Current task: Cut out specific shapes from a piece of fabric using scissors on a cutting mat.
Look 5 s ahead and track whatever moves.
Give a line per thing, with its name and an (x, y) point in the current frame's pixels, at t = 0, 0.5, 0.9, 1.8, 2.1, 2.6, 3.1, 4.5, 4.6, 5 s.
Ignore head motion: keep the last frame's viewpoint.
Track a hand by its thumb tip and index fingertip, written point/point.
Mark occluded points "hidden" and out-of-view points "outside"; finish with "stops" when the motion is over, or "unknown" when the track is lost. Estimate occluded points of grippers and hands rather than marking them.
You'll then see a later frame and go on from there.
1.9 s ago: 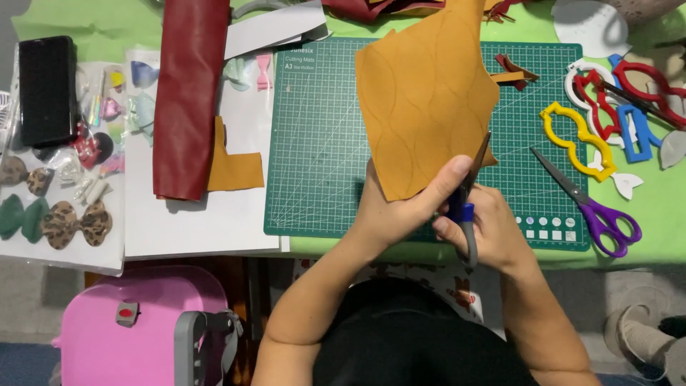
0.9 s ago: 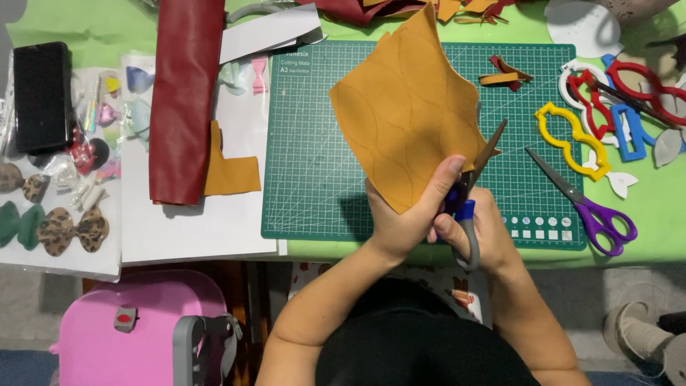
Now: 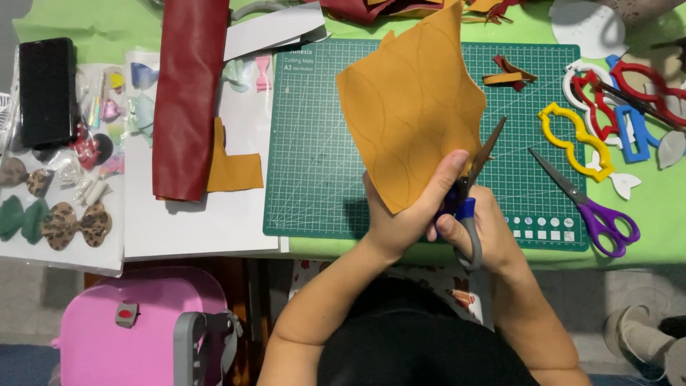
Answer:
mustard fabric sheet with traced outlines: (413, 109) (413, 110) (418, 110) (428, 112) (431, 112) (435, 115) (436, 117) (442, 121) (441, 121) (450, 123)
left hand: (466, 157)/(442, 186) (460, 156)/(444, 183) (459, 157)/(446, 185) (454, 162)/(446, 187) (456, 163)/(449, 185) (455, 165)/(444, 193) (453, 161)/(444, 180) (454, 170)/(438, 173) (442, 187)/(433, 151) (451, 160)/(447, 132)
right hand: (427, 222)/(425, 226) (426, 226)/(434, 230) (429, 221)/(433, 220) (438, 226)/(439, 219) (439, 230)/(445, 230) (439, 229)/(435, 224) (437, 228)/(449, 237) (439, 229)/(453, 237) stops

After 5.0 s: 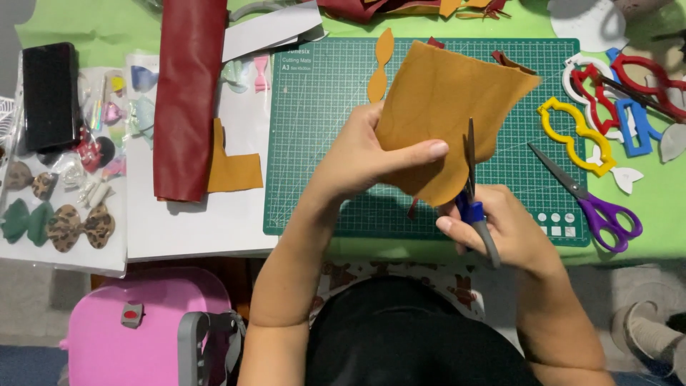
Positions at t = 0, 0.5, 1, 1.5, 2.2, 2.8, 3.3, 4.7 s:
mustard fabric sheet with traced outlines: (446, 116) (435, 134) (431, 143) (434, 146) (450, 169) (444, 170) (441, 176) (423, 173)
blue and gray scissors: (471, 198) (470, 202) (472, 193) (476, 188) (483, 167) (482, 171) (477, 173) (468, 190)
left hand: (447, 154)/(443, 126) (457, 156)/(445, 152) (457, 163)/(446, 156) (446, 176)/(445, 151) (458, 144)/(448, 142) (451, 148)/(442, 148) (451, 152)/(446, 147) (450, 158)/(436, 152)
right hand: (438, 221)/(453, 233) (426, 219)/(438, 236) (423, 221)/(444, 218) (426, 224)/(449, 233) (434, 216)/(444, 228) (454, 229)/(460, 234) (442, 211)/(454, 219) (430, 215)/(443, 221)

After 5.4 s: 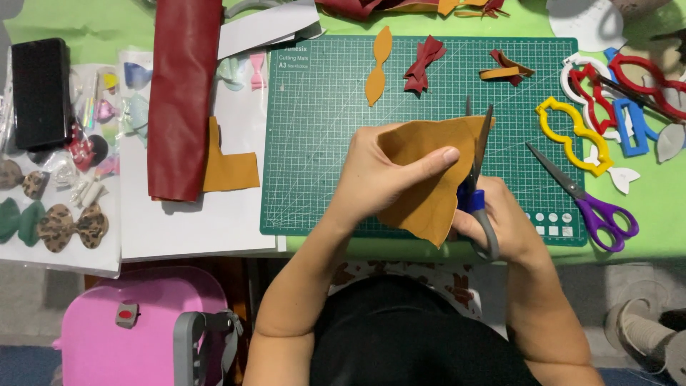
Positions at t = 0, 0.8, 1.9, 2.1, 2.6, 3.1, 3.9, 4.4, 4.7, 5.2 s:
mustard fabric sheet with traced outlines: (431, 175) (430, 176) (424, 183) (424, 185) (418, 187) (434, 191) (431, 188) (410, 194) (462, 85) (417, 112)
blue and gray scissors: (472, 187) (470, 188) (473, 194) (472, 195) (471, 196) (474, 187) (479, 181) (495, 151) (535, 122) (487, 201)
left hand: (459, 158)/(447, 153) (453, 164)/(445, 159) (446, 175)/(440, 164) (446, 177)/(439, 164) (445, 180)/(438, 167) (451, 161)/(450, 151) (451, 160)/(449, 150) (447, 173)/(447, 139) (457, 175)/(454, 134) (438, 133)/(438, 131)
right hand: (435, 214)/(445, 221) (435, 218)/(442, 225) (448, 224)/(459, 228) (447, 227)/(461, 228) (444, 227)/(460, 229) (444, 213)/(433, 217) (442, 210)/(443, 218) (458, 180)/(457, 176) (487, 125)/(487, 107) (460, 233)/(453, 220)

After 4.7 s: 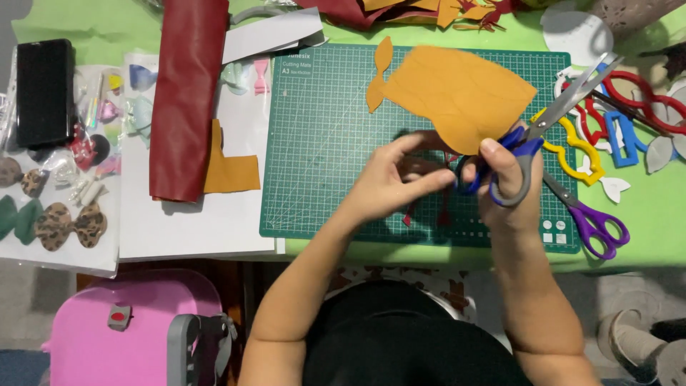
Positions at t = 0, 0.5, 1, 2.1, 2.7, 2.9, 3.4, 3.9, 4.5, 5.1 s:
mustard fabric sheet with traced outlines: (461, 96) (418, 121) (445, 131) (465, 127) (473, 120) (465, 119) (463, 116) (465, 122) (468, 116) (471, 119)
blue and gray scissors: (531, 133) (484, 208) (457, 208) (463, 207) (464, 206) (461, 204) (459, 204) (458, 205) (463, 203) (464, 198)
left hand: (455, 182)/(452, 143) (438, 141)/(438, 140) (430, 156)/(437, 153) (437, 161)/(444, 154) (447, 154)/(450, 155) (444, 156)/(444, 160) (444, 157)/(447, 161) (444, 158)/(437, 178) (444, 161)/(430, 185) (453, 163)/(439, 191)
right hand: (484, 135)/(484, 117) (458, 239)/(450, 227) (431, 238)/(437, 224) (434, 236)/(446, 229) (429, 236)/(438, 232) (429, 236)/(432, 232) (426, 232)/(431, 235) (423, 232)/(433, 233) (431, 231)/(439, 234) (431, 228)/(440, 231)

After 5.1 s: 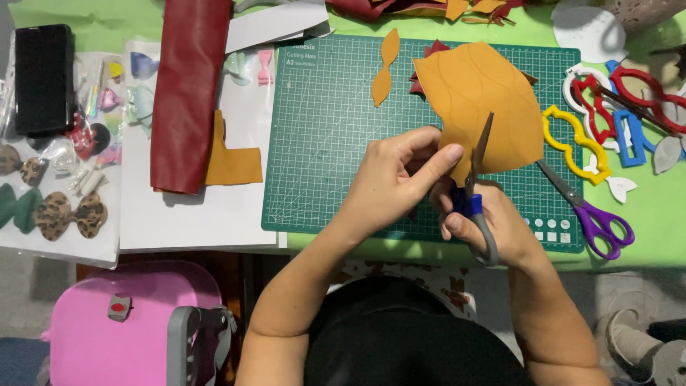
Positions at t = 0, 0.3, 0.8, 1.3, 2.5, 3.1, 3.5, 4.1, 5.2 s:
mustard fabric sheet with traced outlines: (481, 107) (483, 107) (485, 119) (486, 122) (501, 131) (509, 131) (515, 133) (515, 127) (482, 114)
left hand: (461, 153)/(446, 181) (457, 152)/(450, 171) (457, 156)/(457, 174) (452, 155)/(452, 171) (454, 153)/(460, 166) (451, 157)/(457, 167) (452, 157)/(463, 166) (454, 162)/(463, 174) (450, 153)/(456, 154)
right hand: (435, 220)/(444, 223) (440, 221)/(450, 230) (434, 223)/(444, 222) (440, 224)/(448, 229) (425, 217)/(422, 211) (428, 223)/(438, 229) (434, 229)/(441, 230) (436, 228)/(447, 227) (422, 218)/(435, 223)

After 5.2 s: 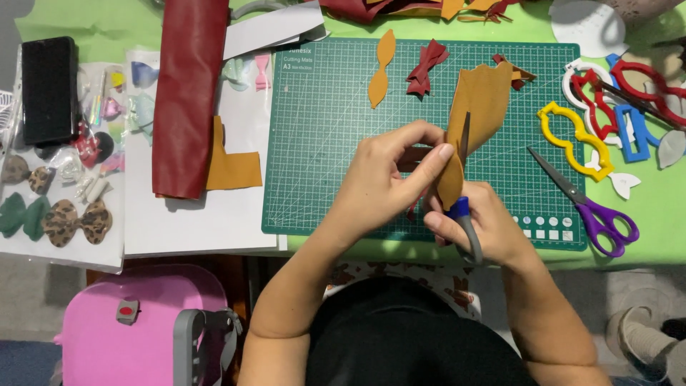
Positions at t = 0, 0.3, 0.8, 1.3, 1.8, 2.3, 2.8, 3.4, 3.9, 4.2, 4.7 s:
mustard fabric sheet with traced outlines: (477, 113) (481, 113) (480, 112) (487, 109) (496, 107) (494, 112) (500, 111) (492, 111) (494, 117) (495, 120) (494, 125)
left hand: (446, 152)/(452, 153) (444, 155)/(452, 160) (444, 157)/(455, 159) (451, 158)/(451, 157) (454, 135)/(459, 136) (455, 146)/(459, 146) (454, 143)/(460, 146) (460, 133)/(455, 153) (453, 133)/(447, 161) (459, 136)/(453, 161) (454, 140)/(446, 168)

